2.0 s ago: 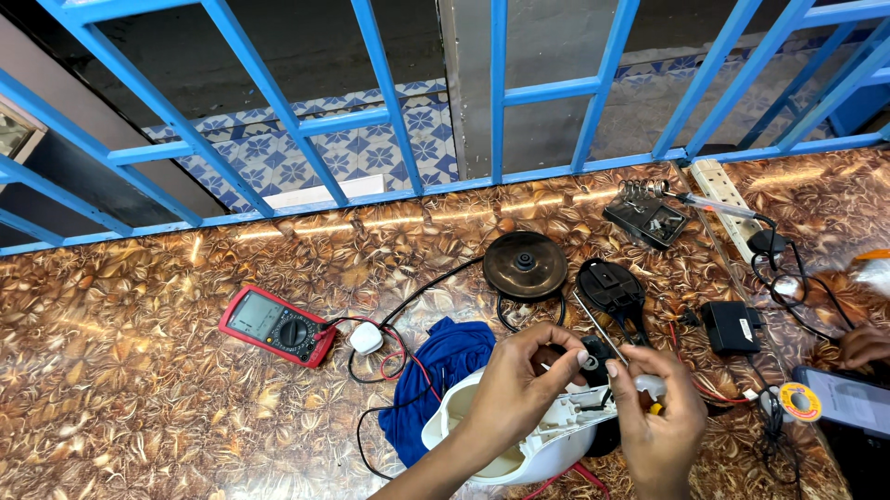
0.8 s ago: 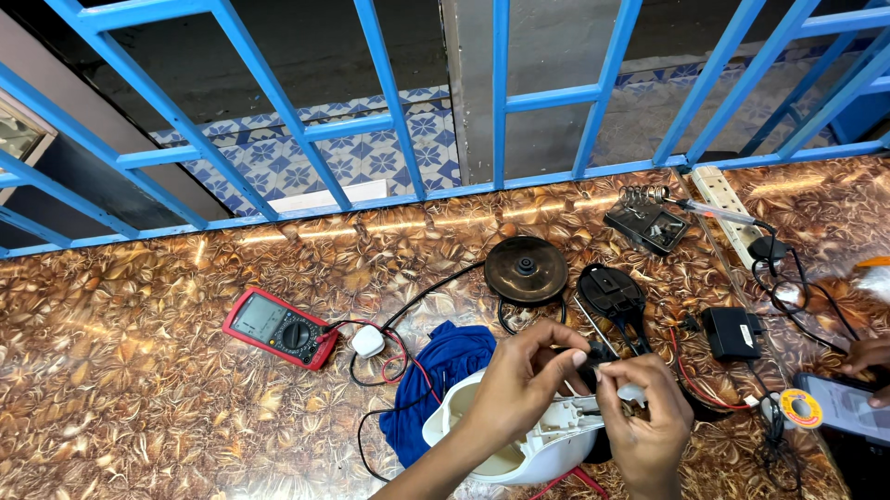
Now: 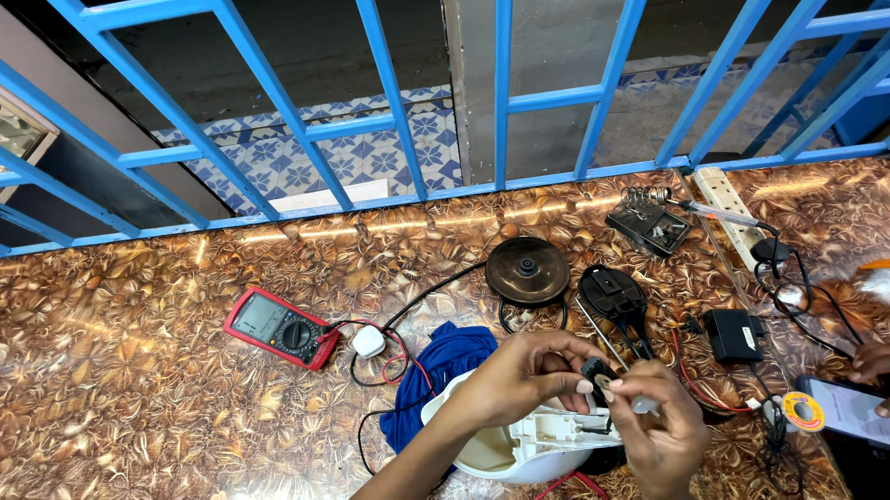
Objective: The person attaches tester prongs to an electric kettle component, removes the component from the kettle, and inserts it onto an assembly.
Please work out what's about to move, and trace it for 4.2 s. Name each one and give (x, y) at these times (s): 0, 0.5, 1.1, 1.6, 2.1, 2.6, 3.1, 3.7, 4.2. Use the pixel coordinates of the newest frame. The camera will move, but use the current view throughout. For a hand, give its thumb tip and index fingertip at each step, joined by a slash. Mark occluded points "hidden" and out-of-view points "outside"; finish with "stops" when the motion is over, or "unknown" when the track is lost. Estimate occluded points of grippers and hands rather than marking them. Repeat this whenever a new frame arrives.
small round metal disc: (602, 381) (600, 376) (599, 379) (596, 374) (595, 372) (594, 372) hidden hidden (634, 389)
translucent white plastic switch lever: (644, 404) hidden hidden hidden (635, 389) (633, 396) (630, 409) (638, 416) (671, 413)
right hand: (610, 390)/(616, 389) (605, 386)/(610, 383) (608, 395)/(606, 385) (611, 388)/(598, 376) (605, 385)/(602, 374) (603, 387)/(603, 365) (599, 389)/(601, 370) (609, 391)/(606, 382) (649, 399)/(642, 399)

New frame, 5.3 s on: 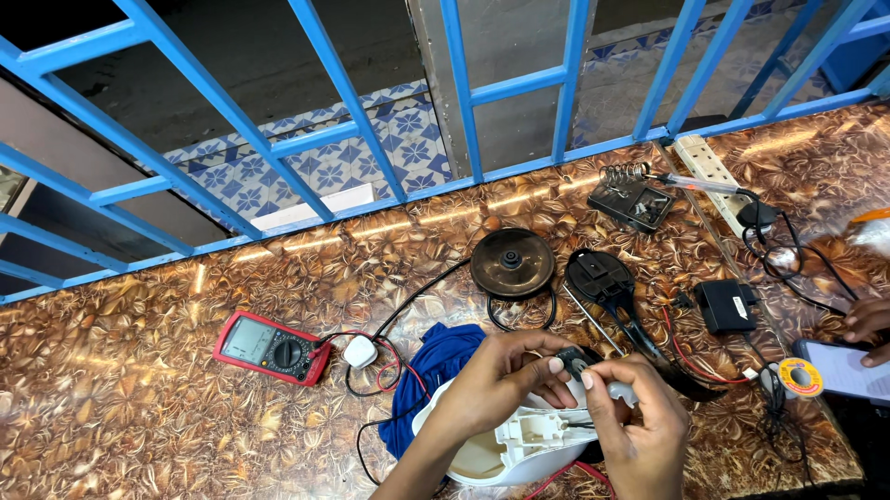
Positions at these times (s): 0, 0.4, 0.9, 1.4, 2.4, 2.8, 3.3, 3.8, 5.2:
black kettle thermostat switch: (573, 364) (576, 362) (579, 365) (579, 367) (579, 368) (583, 377) (588, 391) (584, 386) (583, 375)
translucent white plastic switch lever: (622, 393) (622, 392) (621, 387) (623, 385) (617, 389) (625, 400) (639, 409) (635, 405) (625, 391)
left hand: (564, 365)/(578, 358) (563, 364)/(579, 356) (569, 370)/(582, 361) (569, 369)/(582, 365) (575, 379)/(590, 368) (573, 390)/(590, 373) (573, 395)/(589, 383) (573, 385)/(586, 381) (579, 381)/(591, 381)
right hand: (592, 376)/(590, 380) (591, 376)/(589, 381) (596, 371)/(595, 378) (600, 369)/(596, 373) (592, 372)/(596, 381) (595, 383)/(604, 393) (604, 392)/(604, 379) (605, 394)/(600, 377) (597, 381)/(593, 369)

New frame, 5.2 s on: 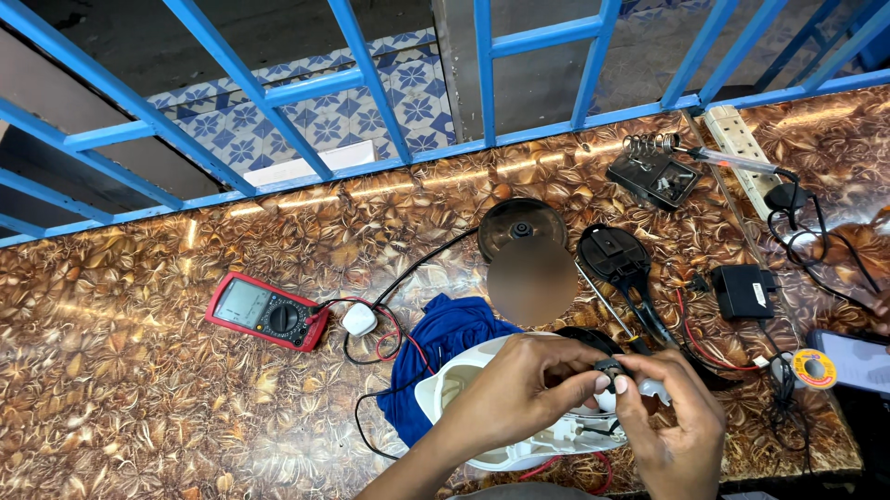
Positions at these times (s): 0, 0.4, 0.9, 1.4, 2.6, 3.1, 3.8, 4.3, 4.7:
left hand: (610, 381)/(620, 379) (605, 375)/(615, 377) (606, 378)/(611, 383) (604, 380)/(615, 381) (599, 373)/(599, 384) (597, 363)/(599, 381) (595, 356)/(589, 385) (600, 361)/(594, 386) (603, 363)/(604, 383)
right hand: (623, 376)/(617, 362) (621, 376)/(616, 356) (618, 374)/(616, 366) (621, 371)/(618, 361) (629, 372)/(609, 352) (612, 374)/(608, 353) (609, 378)/(621, 345) (611, 382)/(609, 365) (633, 383)/(632, 375)

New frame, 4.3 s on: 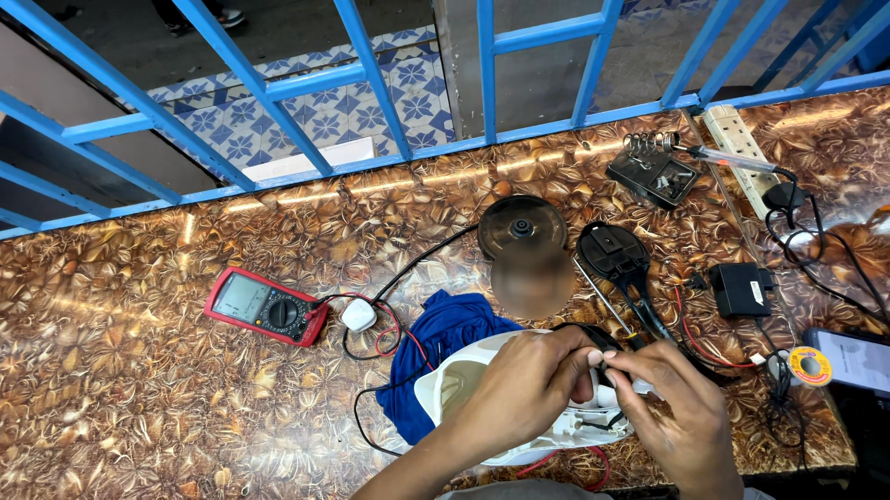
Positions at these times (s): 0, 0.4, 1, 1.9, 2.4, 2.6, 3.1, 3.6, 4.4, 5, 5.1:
black kettle thermostat switch: (606, 368) (611, 368) (607, 368) (604, 369) (605, 369) (608, 368) (608, 364) (610, 368) (617, 371) (642, 365) (640, 364)
translucent white plastic switch lever: (642, 386) (665, 384) (652, 387) (649, 380) (650, 391) (651, 396) (652, 393) (656, 399) (665, 377) (694, 389) (696, 388)
left hand: (599, 353)/(593, 379) (602, 355)/(603, 375) (601, 355)/(596, 384) (597, 354)/(594, 378) (597, 354)/(596, 377) (604, 363)/(599, 376) (609, 371)/(597, 375) (599, 373)/(607, 374) (606, 372)/(603, 369) (628, 360)/(647, 361) (628, 360)/(649, 356)
right hand: (609, 375)/(608, 358) (631, 376)/(630, 368) (622, 370)/(623, 367) (618, 366)/(615, 365) (615, 375)/(616, 356) (617, 378)/(624, 363) (614, 376)/(625, 369) (623, 381)/(627, 371) (632, 382)/(636, 373) (657, 376)/(673, 366) (660, 372)/(670, 367)

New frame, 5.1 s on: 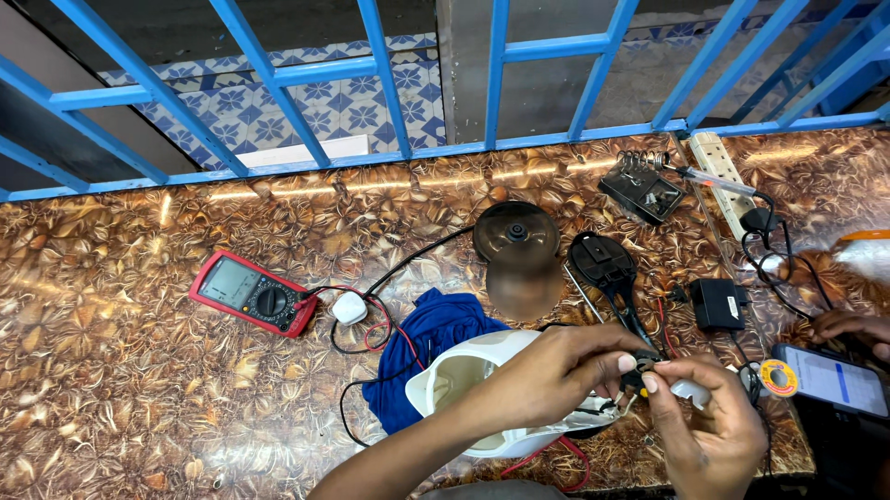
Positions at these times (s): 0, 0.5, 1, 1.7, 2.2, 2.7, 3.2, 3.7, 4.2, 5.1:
translucent white plastic switch lever: (690, 392) (679, 388) (688, 374) (683, 370) (686, 363) (682, 365) (695, 378) (693, 379) (691, 377) (685, 376)
left hand: (632, 360)/(650, 358) (626, 354)/(645, 365) (631, 355)/(651, 364) (633, 356)/(646, 365) (633, 380)/(651, 362) (634, 377)/(633, 382) (640, 390)/(650, 377) (639, 392)/(643, 387) (638, 392)/(635, 396) (642, 389)/(626, 408)
right hand: (655, 376)/(665, 371) (643, 372)/(655, 359) (654, 375)/(656, 369) (653, 378)/(650, 363) (655, 367)/(652, 361) (648, 369)/(646, 359) (660, 373)/(653, 365) (659, 375)/(656, 368) (659, 370)/(656, 366) (653, 379)/(644, 369)

